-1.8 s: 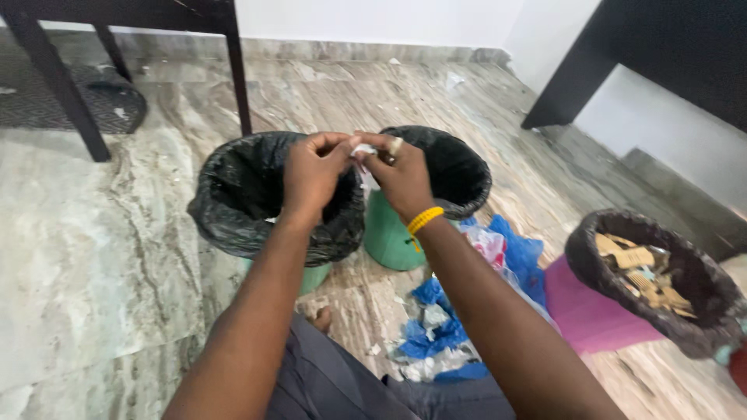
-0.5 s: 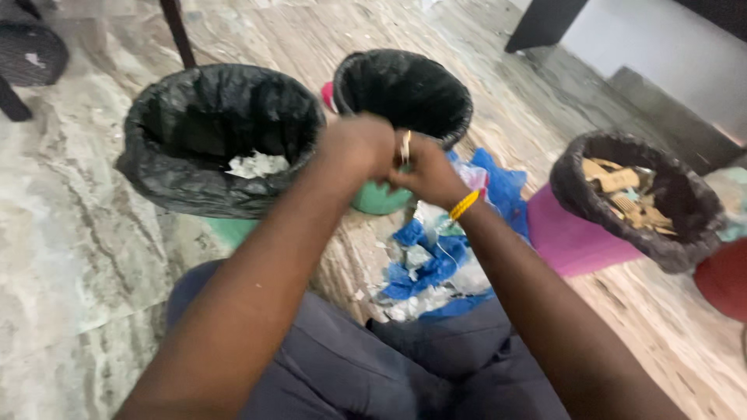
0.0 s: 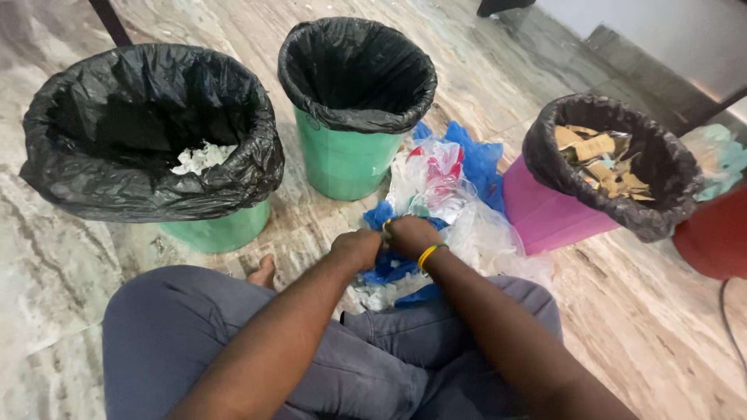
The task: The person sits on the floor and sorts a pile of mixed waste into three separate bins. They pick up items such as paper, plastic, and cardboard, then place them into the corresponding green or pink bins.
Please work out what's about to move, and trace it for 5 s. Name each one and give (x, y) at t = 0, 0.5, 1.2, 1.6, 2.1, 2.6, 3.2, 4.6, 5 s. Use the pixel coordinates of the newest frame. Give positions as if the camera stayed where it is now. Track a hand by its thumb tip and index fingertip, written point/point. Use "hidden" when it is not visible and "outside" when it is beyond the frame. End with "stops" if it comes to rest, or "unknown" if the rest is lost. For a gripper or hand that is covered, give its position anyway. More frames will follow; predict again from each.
white paper scraps: (392, 217) (401, 195) (398, 224) (395, 226) (390, 228) (401, 172) (234, 59) hidden hidden
crumpled white tissue paper: (381, 295) (381, 295) (381, 295) (381, 295) (381, 295) (381, 295) (381, 295) (381, 295) (363, 274)
torn blue plastic bag: (385, 259) (386, 239) (365, 217) (326, 228) (326, 228) (326, 228) (326, 228) (326, 228) (323, 208)
left hand: (369, 262)/(369, 250) (367, 233)/(364, 225) (346, 201)/(348, 199) (377, 277)/(378, 270) (370, 222)/(374, 216) (391, 169)/(394, 165) (245, 61)/(246, 57) (327, 129)/(320, 117) (334, 245)/(337, 239)
right hand: (390, 238)/(390, 232) (408, 208)/(397, 187) (396, 234)/(386, 228) (393, 303)/(395, 279) (387, 239)/(385, 222) (426, 170)/(404, 163) (259, 75)/(256, 63) (337, 115)/(330, 112) (368, 279)/(369, 255)

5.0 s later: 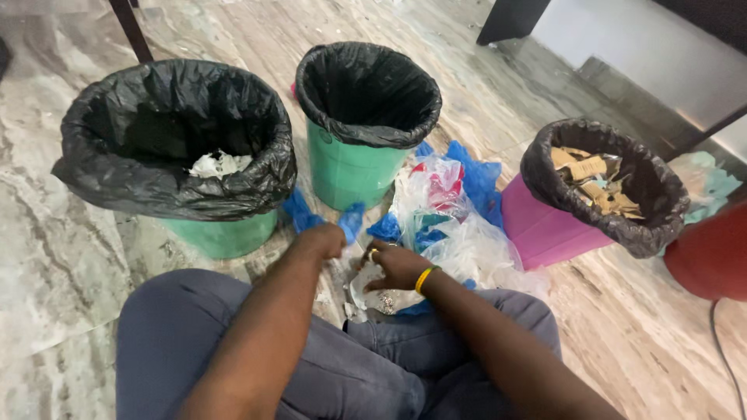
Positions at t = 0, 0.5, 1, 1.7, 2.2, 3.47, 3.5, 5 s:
crumpled white tissue paper: (366, 283) (377, 236) (384, 221) (407, 195) (417, 190) (162, 84) (148, 78) hidden
torn blue plastic bag: (327, 219) (298, 207) stops
left hand: (336, 256)/(339, 250) (330, 224)/(330, 220) (387, 215)/(377, 196) (364, 249)/(366, 222) (385, 267)/(391, 255) (202, 89)/(204, 89) (192, 86)/(193, 84) (354, 242)/(352, 222)
right hand: (370, 289)/(372, 266) (380, 239)/(375, 229) (395, 216)/(393, 204) (419, 190)/(423, 182) (432, 184)/(433, 169) (214, 108)/(191, 70) (203, 105)/(181, 68) (410, 233)/(416, 190)

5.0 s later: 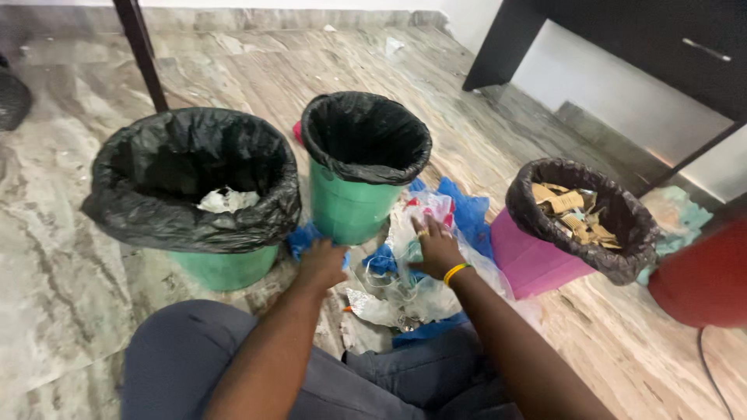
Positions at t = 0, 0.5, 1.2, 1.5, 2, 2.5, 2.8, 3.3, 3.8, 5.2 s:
red and clear plastic wrapper: (430, 210) (416, 227) (402, 229) (412, 228) (437, 204) (432, 174) (456, 158) (385, 219) (383, 145) (383, 145)
smaller green bin with black liner: (362, 163) (362, 163) (362, 163) (362, 163) (362, 163) (374, 149) (384, 168) (410, 185) (371, 159) (362, 161)
crumpled silver foil: (375, 308) (375, 308) (375, 308) (375, 308) (375, 308) (375, 308) (375, 308) (375, 308) (375, 308) (426, 270)
teal plastic container with blue scrap: (382, 268) (382, 268) (382, 268) (363, 282) (369, 264) stops
left hand: (352, 272)/(351, 253) (370, 265)/(358, 241) (369, 281)/(364, 261) (344, 265)/(344, 263) (405, 224)/(401, 200) (358, 156)/(326, 154) (337, 172)/(318, 153) (354, 182)/(342, 152) (335, 156)/(311, 133) (383, 277)/(375, 239)
right hand: (406, 263)/(410, 222) (385, 282)/(386, 268) (407, 256)/(421, 243) (421, 232)/(425, 221) (438, 220)/(436, 196) (432, 192)/(441, 170) (445, 179)/(463, 158) (395, 221)/(392, 212) (404, 184)/(402, 177) (422, 259)/(418, 247)

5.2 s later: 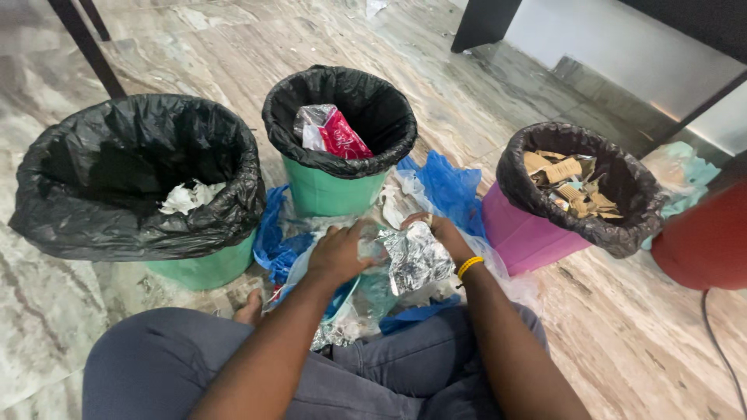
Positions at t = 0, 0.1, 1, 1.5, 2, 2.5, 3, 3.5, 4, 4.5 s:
smaller green bin with black liner: (337, 140) (337, 140) (337, 140) (337, 140) (338, 142) (376, 156) (396, 166) (430, 186) (429, 162) (435, 159)
crumpled silver foil: (416, 257) (420, 254) (417, 207) (358, 211) (438, 179) (400, 126) (379, 181) (394, 184) (423, 171) (423, 171)
left hand: (371, 265)/(362, 226) (384, 267)/(370, 218) (391, 221)/(391, 197) (357, 213)/(358, 196) (339, 152)/(311, 166) (335, 163)/(326, 154) (345, 178)/(339, 168) (369, 185)/(360, 172) (395, 164)/(390, 164) (321, 161)/(324, 161)
right hand: (412, 243)/(407, 231) (411, 240)/(408, 230) (427, 215)/(427, 192) (370, 244)/(362, 219) (432, 182)/(429, 180) (419, 153)/(411, 133) (381, 209)/(378, 196) (377, 201)/(375, 196) (393, 135)/(392, 123) (334, 173)/(329, 149)

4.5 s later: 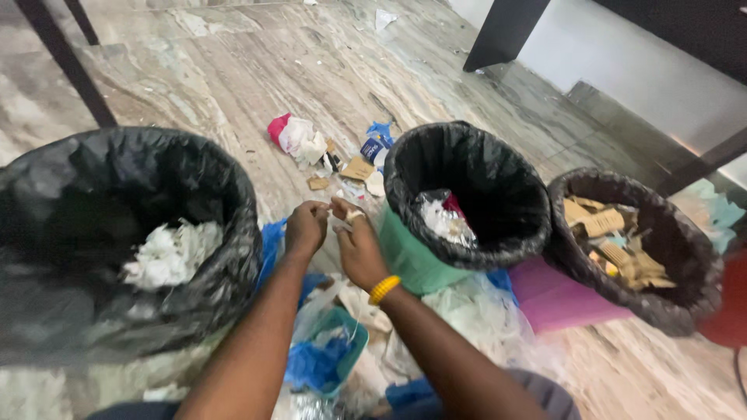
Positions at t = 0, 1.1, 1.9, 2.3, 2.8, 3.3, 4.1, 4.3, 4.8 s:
brown cardboard pieces: (355, 170) (336, 193) (327, 209) (323, 231) (324, 237) (349, 267) (360, 267) (363, 261) (407, 263)
left hand: (324, 206)/(328, 204) (332, 187)/(319, 168) (321, 213)/(319, 205) (324, 238)/(317, 227) (327, 234)/(319, 245) (342, 279)/(342, 250) (351, 261)/(355, 247) (348, 251)/(360, 236) (387, 248)/(399, 214)
right hand: (341, 230)/(337, 201) (332, 213)/(336, 207) (326, 219)/(339, 211) (334, 238)/(339, 234) (337, 246)/(342, 247) (360, 285)/(360, 272) (374, 275)/(369, 250) (379, 270)/(371, 241) (433, 283)/(417, 252)

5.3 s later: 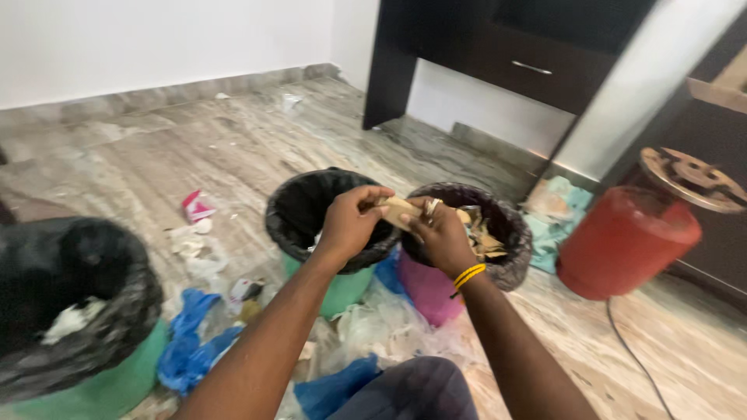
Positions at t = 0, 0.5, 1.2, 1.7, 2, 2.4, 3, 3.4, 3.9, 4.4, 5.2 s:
brown cardboard pieces: (398, 211) (480, 230) (457, 226) stops
pink and white plastic wrapper: (196, 207) (196, 207) (196, 207) (196, 207) (196, 207) (190, 186) (257, 251) (259, 250) (243, 262) (262, 245) (334, 248)
left hand: (386, 212)/(389, 194) (469, 235)/(469, 233) (462, 221)/(457, 217) (216, 163)/(223, 162) (204, 227)/(188, 214) (210, 205)/(197, 183) (242, 260)/(244, 259) (251, 257)/(248, 252) (223, 242)/(231, 231) (244, 232)/(255, 219) (285, 252)/(272, 231)
right hand: (402, 219)/(401, 210) (488, 236)/(490, 236) (464, 208)/(463, 205) (241, 200)/(231, 175) (208, 249)/(210, 226) (229, 260)/(233, 235) (251, 278)/(258, 253) (247, 264)/(252, 242) (239, 278)/(229, 252) (265, 260)/(248, 236) (332, 232)/(330, 230)

